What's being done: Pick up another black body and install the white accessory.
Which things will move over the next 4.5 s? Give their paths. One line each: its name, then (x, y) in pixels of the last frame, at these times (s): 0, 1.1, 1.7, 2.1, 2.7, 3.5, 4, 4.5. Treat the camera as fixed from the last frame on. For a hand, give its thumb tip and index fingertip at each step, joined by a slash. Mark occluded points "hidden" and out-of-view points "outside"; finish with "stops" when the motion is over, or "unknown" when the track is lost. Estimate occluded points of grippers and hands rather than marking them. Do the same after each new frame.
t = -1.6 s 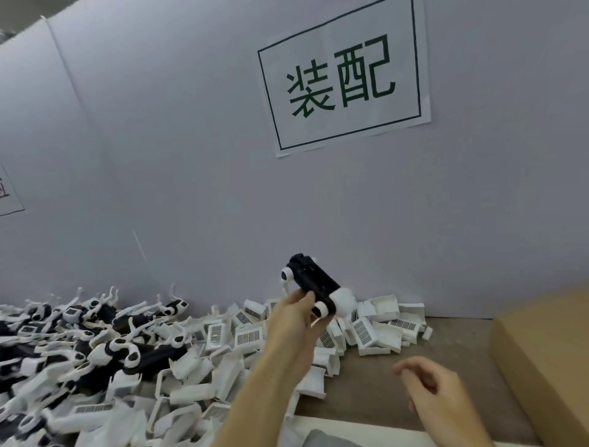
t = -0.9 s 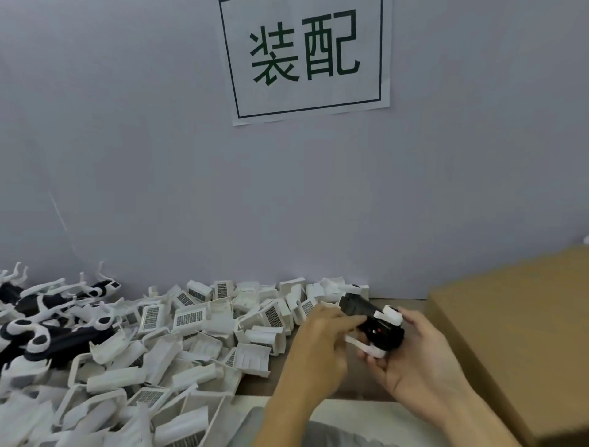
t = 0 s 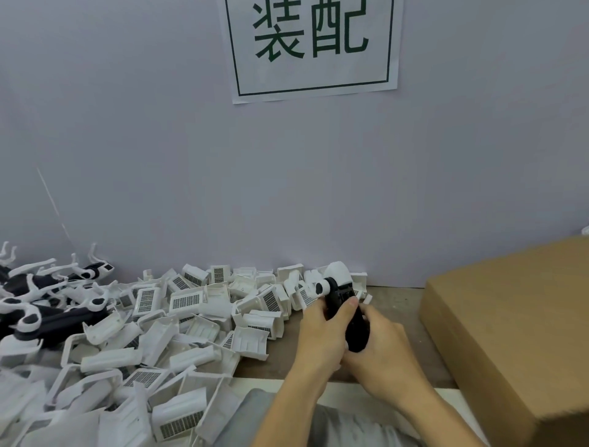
black toy robot dog body with white legs: (346, 312) (353, 296) (317, 305) (328, 312) (329, 313) (328, 313) (281, 285) (246, 263)
left hand: (352, 298)/(354, 299) (343, 295)/(349, 290) (301, 287)/(325, 293) (313, 303)/(341, 306) (310, 303)/(337, 307) (310, 306)/(332, 306) (265, 277)/(287, 268) (226, 259)/(247, 242)
right hand: (334, 347)/(336, 321) (380, 290)/(372, 289) (330, 360)/(315, 337) (330, 332)/(321, 324) (330, 344)/(320, 327) (329, 344)/(318, 323) (337, 358)/(322, 336) (249, 355)/(251, 344)

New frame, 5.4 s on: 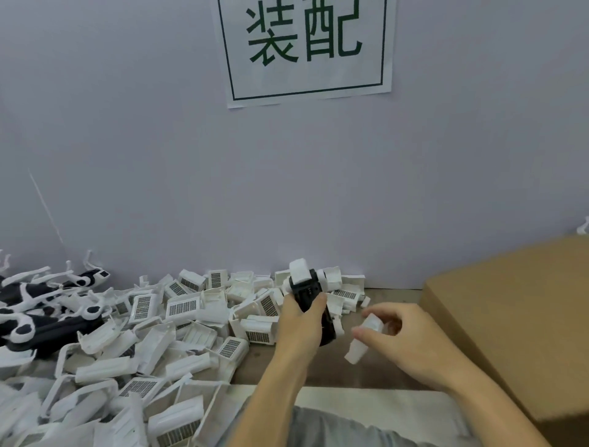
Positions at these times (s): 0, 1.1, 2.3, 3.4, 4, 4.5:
black toy robot dog body with white legs: (312, 304) (354, 314) (353, 323) (350, 317) (365, 304) (348, 316)
white plastic cover with grille pattern: (364, 337) (359, 311) (354, 319) (348, 306) (369, 293) (357, 300)
left hand: (323, 292)/(319, 293) (352, 299)/(359, 291) (343, 295)/(360, 312) (353, 316)/(354, 309) (303, 280)/(315, 300) (314, 292)/(317, 273)
right hand: (349, 327)/(358, 317) (347, 308)/(353, 297) (359, 299)/(341, 313) (360, 312)/(349, 297) (385, 298)/(372, 302) (370, 305)/(342, 315)

